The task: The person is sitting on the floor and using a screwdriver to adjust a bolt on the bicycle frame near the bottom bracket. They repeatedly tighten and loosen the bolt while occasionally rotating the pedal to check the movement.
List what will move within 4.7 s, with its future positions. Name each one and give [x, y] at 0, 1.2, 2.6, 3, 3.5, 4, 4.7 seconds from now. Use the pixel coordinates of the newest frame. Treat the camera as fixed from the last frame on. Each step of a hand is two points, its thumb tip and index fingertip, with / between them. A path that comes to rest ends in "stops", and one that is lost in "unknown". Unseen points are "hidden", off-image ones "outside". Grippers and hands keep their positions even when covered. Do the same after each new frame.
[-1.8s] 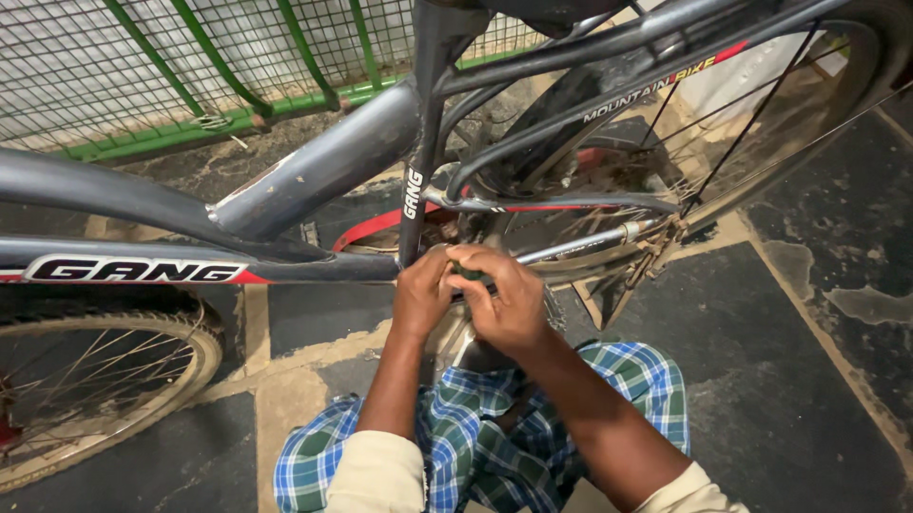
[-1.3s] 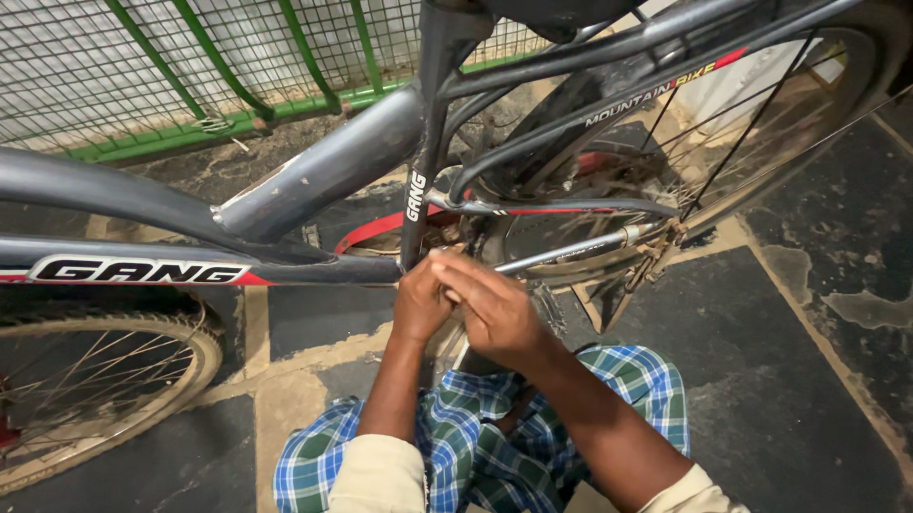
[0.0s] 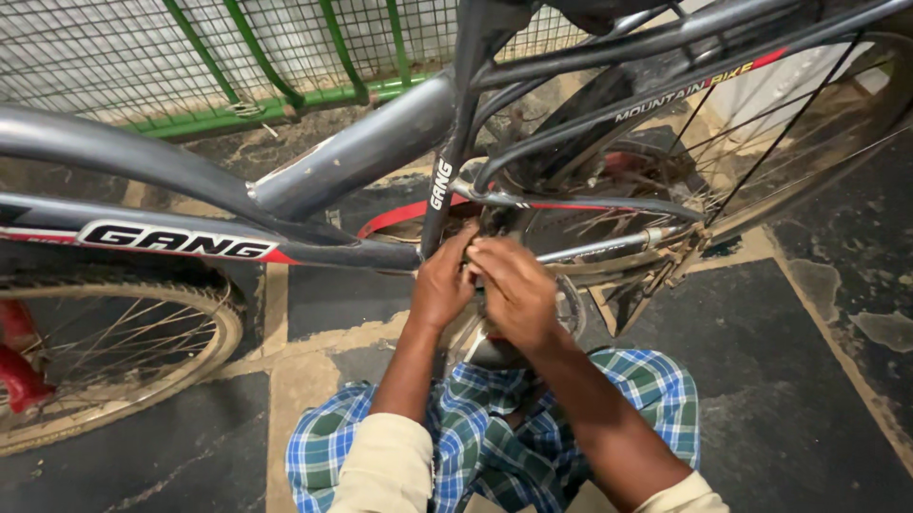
green-handled screwdriver with yellow shaft: [469, 265] [473, 271] [456, 248] [445, 257] [438, 262] [450, 264] [434, 247]
bicycle pedal with orange reflector: [559, 306] [559, 306] hidden [539, 310] [529, 297] [540, 309] [544, 304]
left hand: [471, 265]/[470, 226] [468, 265]/[473, 240] [464, 251]/[461, 242] [460, 257]/[454, 242] [457, 259]/[457, 253] [460, 258]/[459, 243] [451, 248]/[456, 241]
right hand: [475, 262]/[474, 248] [487, 276]/[463, 248] [490, 283]/[519, 242] [520, 321]/[546, 275] [510, 311]/[532, 263] [530, 318]/[541, 277] [598, 187]/[609, 188]

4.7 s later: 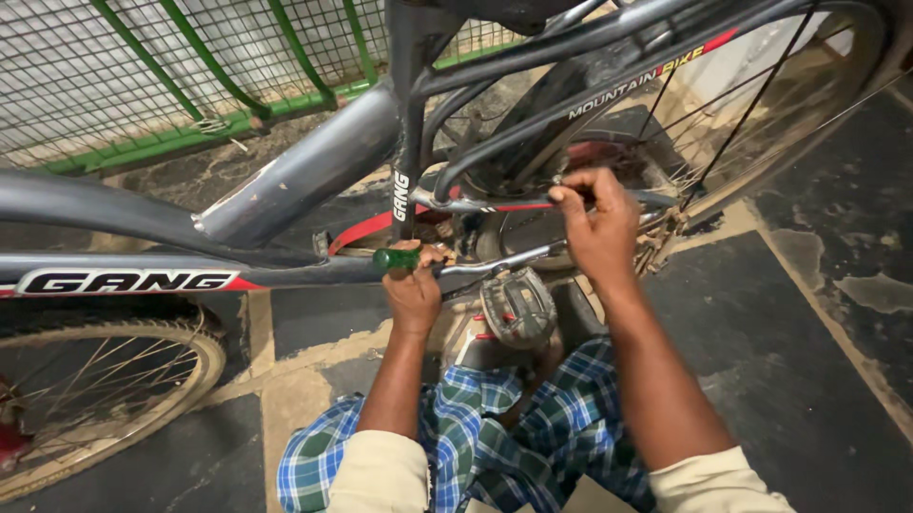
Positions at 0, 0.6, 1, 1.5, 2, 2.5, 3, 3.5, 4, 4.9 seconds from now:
bicycle pedal with orange reflector: [518, 306] [518, 306] [506, 306] [529, 313] [517, 324] [508, 300] [499, 303] stops
right hand: [557, 184]/[569, 184] [554, 181]/[563, 189] [496, 339]/[524, 285] [523, 333]/[531, 293] [508, 342]/[515, 335] [490, 331]/[505, 303] [571, 184]/[582, 192] [563, 181]/[579, 192] [564, 178]/[576, 190] [567, 194]/[581, 178]

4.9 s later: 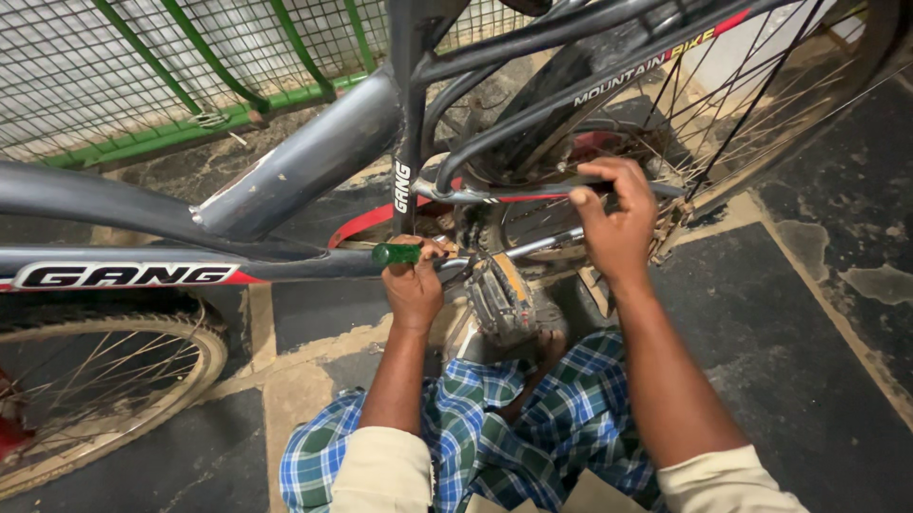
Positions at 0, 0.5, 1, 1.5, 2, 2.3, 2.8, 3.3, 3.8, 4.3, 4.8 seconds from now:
green-handled screwdriver with yellow shaft: [401, 254] [404, 251] [410, 254] [414, 233] [421, 234] [417, 231] [428, 247] [453, 243] [475, 247] [478, 249] [481, 273]
bicycle pedal with orange reflector: [501, 298] [520, 296] [532, 304] [538, 309] [514, 322] stops
left hand: [426, 247]/[423, 244] [426, 247]/[431, 247] [433, 245]/[433, 244] [436, 238]/[430, 232] [441, 237]/[434, 228] [435, 237]/[427, 229] [444, 248]/[435, 235] [453, 245]/[449, 227] [463, 251]/[459, 239] [472, 255]/[444, 223] [491, 252]/[453, 222]
right hand: [568, 186]/[584, 169] [523, 307]/[535, 251] [531, 313]/[540, 277] [535, 315]/[541, 288] [541, 248]/[531, 249] [574, 165]/[590, 168] [564, 165]/[582, 174] [477, 261]/[487, 223] [484, 261]/[488, 240] [489, 252]/[497, 239] [482, 299]/[501, 284]

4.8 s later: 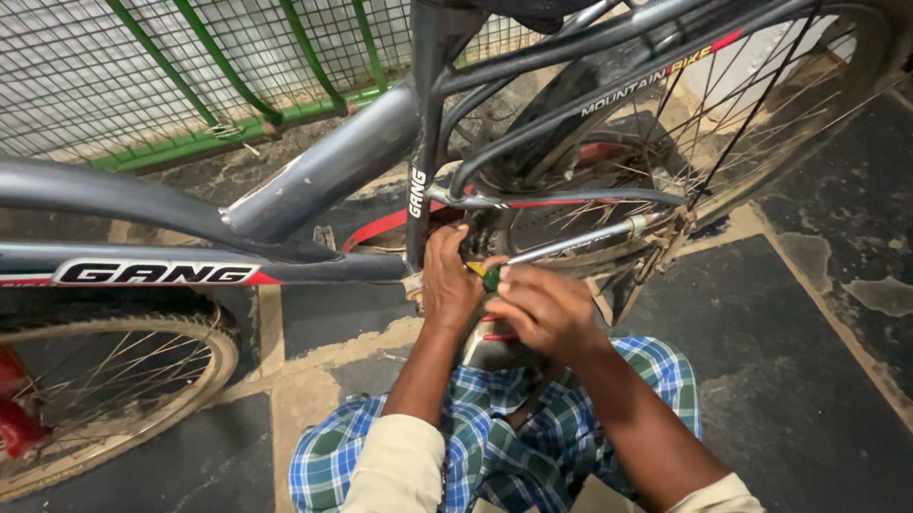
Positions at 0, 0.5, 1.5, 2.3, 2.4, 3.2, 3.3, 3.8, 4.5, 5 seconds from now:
green-handled screwdriver with yellow shaft: [488, 275] [503, 280] [462, 283] hidden hidden [458, 255] [456, 255] [463, 254] [457, 246] [467, 247]
bicycle pedal with orange reflector: [523, 309] [523, 309] [523, 309] [523, 309] [523, 309] [523, 309] [523, 309] [523, 309] [530, 313] [514, 327]
left hand: [498, 256]/[461, 226] [514, 268]/[463, 233] [433, 250]/[442, 239] [456, 255]/[459, 240] [457, 257]/[461, 241] [443, 260]/[449, 243] [437, 263]/[448, 247] [450, 253]/[451, 243] stops
right hand: [489, 301]/[507, 286] [509, 302]/[531, 291] [464, 334]/[464, 334] [477, 257]/[471, 245] [475, 262]/[473, 250] [463, 255]/[439, 240] [473, 248]/[439, 236] [482, 260]/[451, 241] [518, 327]/[522, 284] [505, 337]/[511, 303]

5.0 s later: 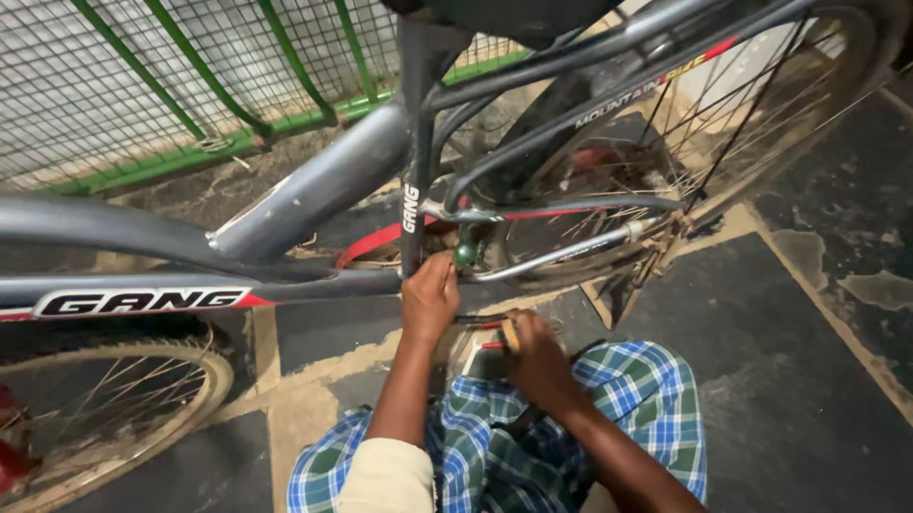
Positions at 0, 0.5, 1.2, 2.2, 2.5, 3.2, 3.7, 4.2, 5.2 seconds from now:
green-handled screwdriver with yellow shaft: [464, 256] [461, 256] [443, 258] [463, 267] [459, 272] [457, 269] [454, 261] [452, 252] [471, 259]
left hand: [451, 265]/[451, 252] [448, 262]/[452, 249] [433, 260]/[434, 244] [444, 262]/[446, 250] [461, 274]/[456, 252] [456, 275]/[454, 249] [451, 272]/[451, 255] [445, 264]/[447, 253] [427, 262]/[430, 251]
right hand: [505, 344]/[510, 311] [491, 294]/[508, 260] [463, 257]/[428, 239] [476, 274]/[472, 258] [457, 287]/[456, 265] [448, 289]/[446, 276] [462, 280]/[445, 257] [464, 257]/[437, 231] [480, 254]/[472, 230]

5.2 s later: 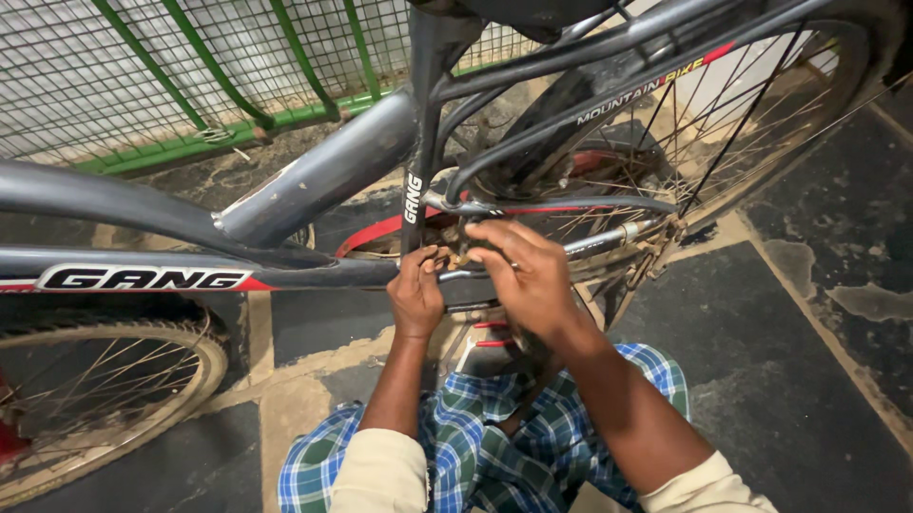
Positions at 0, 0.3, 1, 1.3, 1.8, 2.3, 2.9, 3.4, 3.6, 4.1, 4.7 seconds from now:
green-handled screwdriver with yellow shaft: [472, 255] [455, 277] [461, 256] [454, 264] [443, 278] [461, 254] [470, 274] [447, 275] [434, 328] [427, 312] [477, 240]
left hand: [427, 258]/[430, 247] [423, 259]/[427, 245] [440, 256]/[444, 243] [430, 254]/[434, 238] [428, 251]/[435, 236] [425, 256]/[432, 244] [420, 260]/[429, 251] [421, 260]/[428, 253] [420, 258]/[428, 250] [419, 256]/[430, 252] [447, 261]/[452, 247]
right hand: [481, 251]/[474, 227] [472, 315]/[458, 307] [460, 249]/[447, 223] [451, 273]/[447, 252] [450, 283]/[444, 270] [475, 244]/[472, 221] [493, 293]/[489, 283] [451, 302]/[449, 302] [415, 377]/[415, 364] [409, 363]/[400, 351] [468, 245]/[475, 212]

